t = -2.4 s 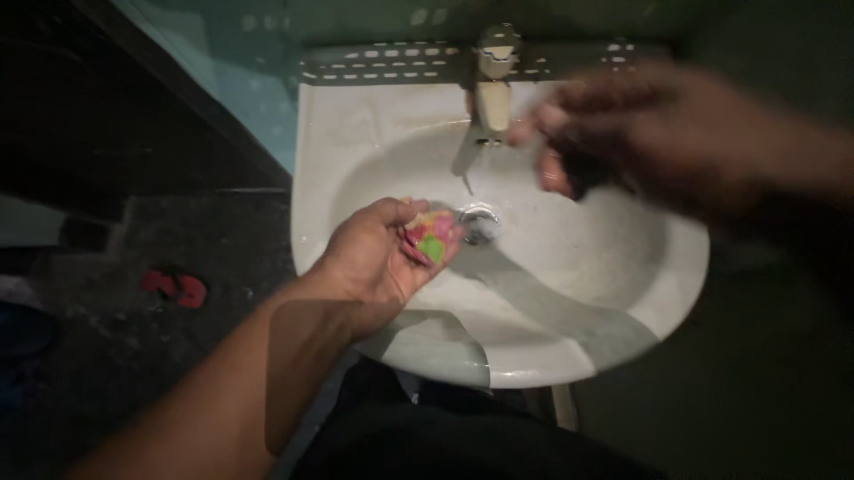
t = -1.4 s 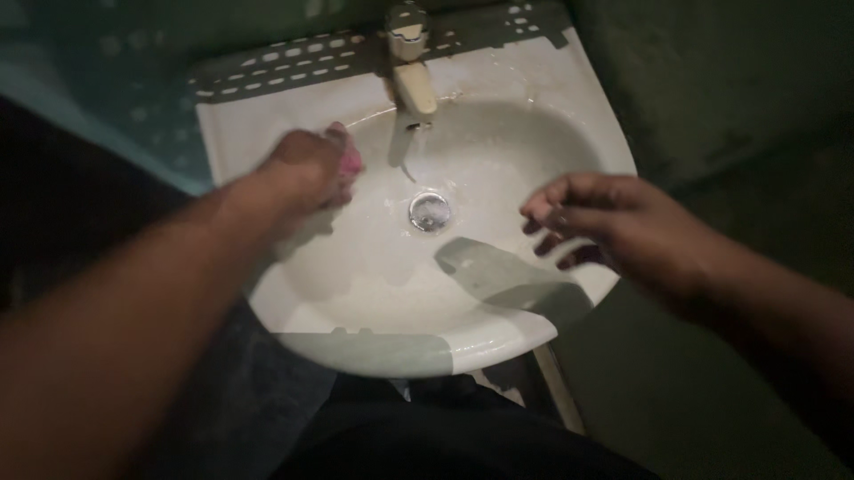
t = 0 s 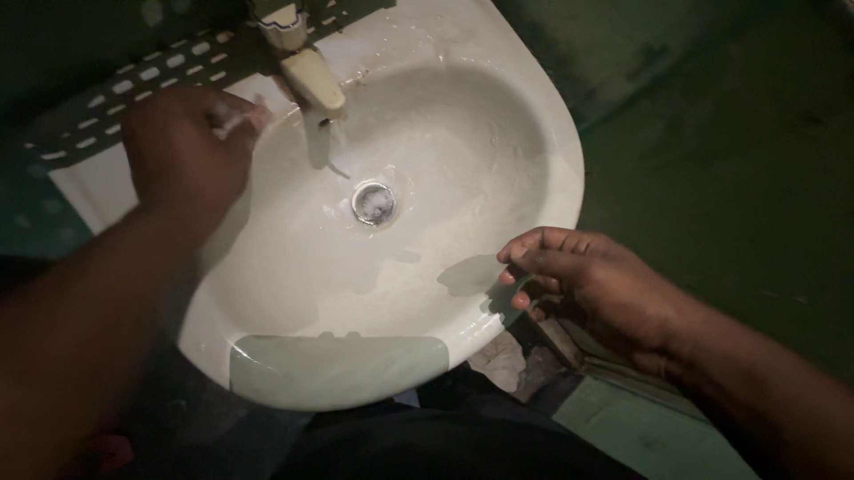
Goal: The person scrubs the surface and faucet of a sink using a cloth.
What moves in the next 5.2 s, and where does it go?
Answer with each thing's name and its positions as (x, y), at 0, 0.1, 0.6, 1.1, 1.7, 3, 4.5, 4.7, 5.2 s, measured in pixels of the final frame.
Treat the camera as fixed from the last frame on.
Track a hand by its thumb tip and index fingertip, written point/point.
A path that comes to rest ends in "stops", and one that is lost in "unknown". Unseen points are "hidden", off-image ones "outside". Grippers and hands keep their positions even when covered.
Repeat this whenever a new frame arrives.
small pink and green cloth: (246, 119) (240, 115) (211, 102) (293, 171) (357, 181) (516, 127) (514, 114) (511, 135) (502, 191)
left hand: (261, 119)/(249, 110) (262, 110)/(251, 104) (234, 118)/(234, 103) (311, 183)/(303, 168) (345, 144)/(354, 166) (341, 286)/(321, 291) (333, 288)/(312, 310) stops
right hand: (518, 249)/(503, 265) (518, 253)/(504, 271) (517, 261)/(506, 279) (517, 246)/(506, 267) (461, 160)/(445, 185) (534, 146)/(521, 148) (524, 137)/(533, 140) (522, 229)/(524, 207) (517, 214)/(538, 203)

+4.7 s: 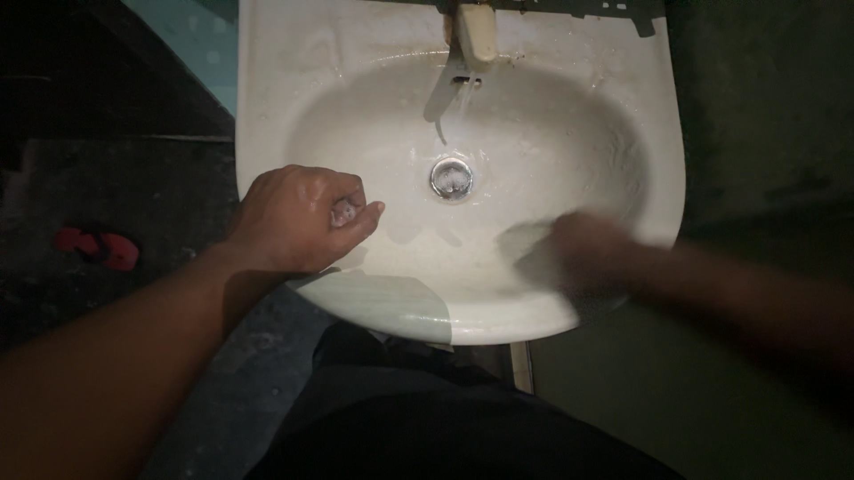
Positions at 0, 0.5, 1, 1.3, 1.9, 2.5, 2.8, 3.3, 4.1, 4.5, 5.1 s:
small pink and green cloth: (605, 186) (566, 229) (525, 274) (643, 175) (626, 215) (499, 274) (598, 210) (385, 271) (409, 287) hidden hidden
left hand: (374, 212)/(346, 222) (374, 215)/(345, 226) (375, 216)/(349, 221) (373, 215)/(347, 223) (372, 216)/(350, 224) (363, 214)/(347, 219) (356, 209)/(342, 208) (292, 206)/(316, 189) (259, 179)/(288, 137) (267, 184)/(290, 153) (264, 190)/(295, 156)
right hand: (562, 278)/(576, 260) (567, 258)/(592, 261) (523, 295)/(539, 298) (653, 196)/(640, 198) (633, 247)/(618, 223) (507, 289)/(503, 292) (594, 254)/(572, 221) (397, 296)/(391, 293) (420, 292)/(418, 274) (522, 286)/(550, 277) (603, 230)/(598, 221)

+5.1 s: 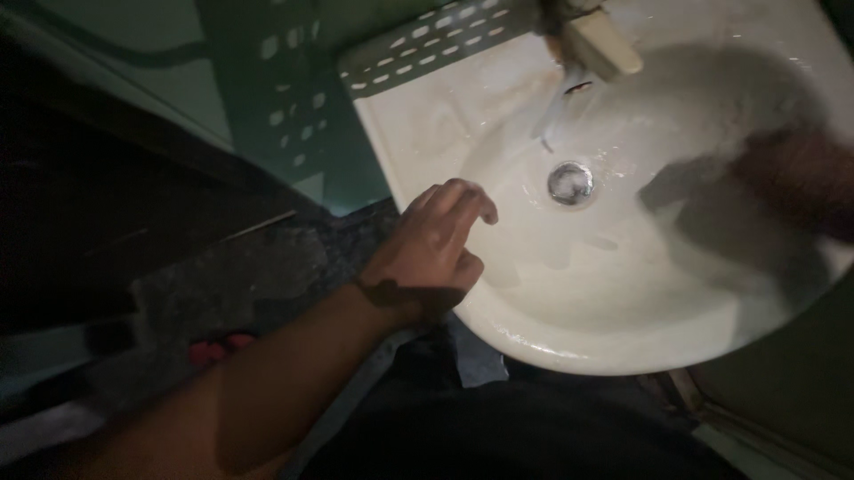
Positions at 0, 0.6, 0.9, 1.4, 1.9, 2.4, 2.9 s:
small pink and green cloth: hidden hidden hidden (691, 145) (549, 311) (624, 271) (468, 167)
left hand: (463, 259)/(486, 220) (523, 234)/(515, 198) (522, 235)/(512, 206) (513, 227)/(510, 217) (492, 223)/(486, 217) (490, 218)/(479, 212) (482, 198)/(453, 199)
right hand: (749, 198)/(736, 188) (623, 222)/(609, 213) (622, 174)/(616, 168) (696, 157)/(689, 155) (573, 307)/(552, 307) (631, 284)/(660, 288) (465, 168)/(462, 175)

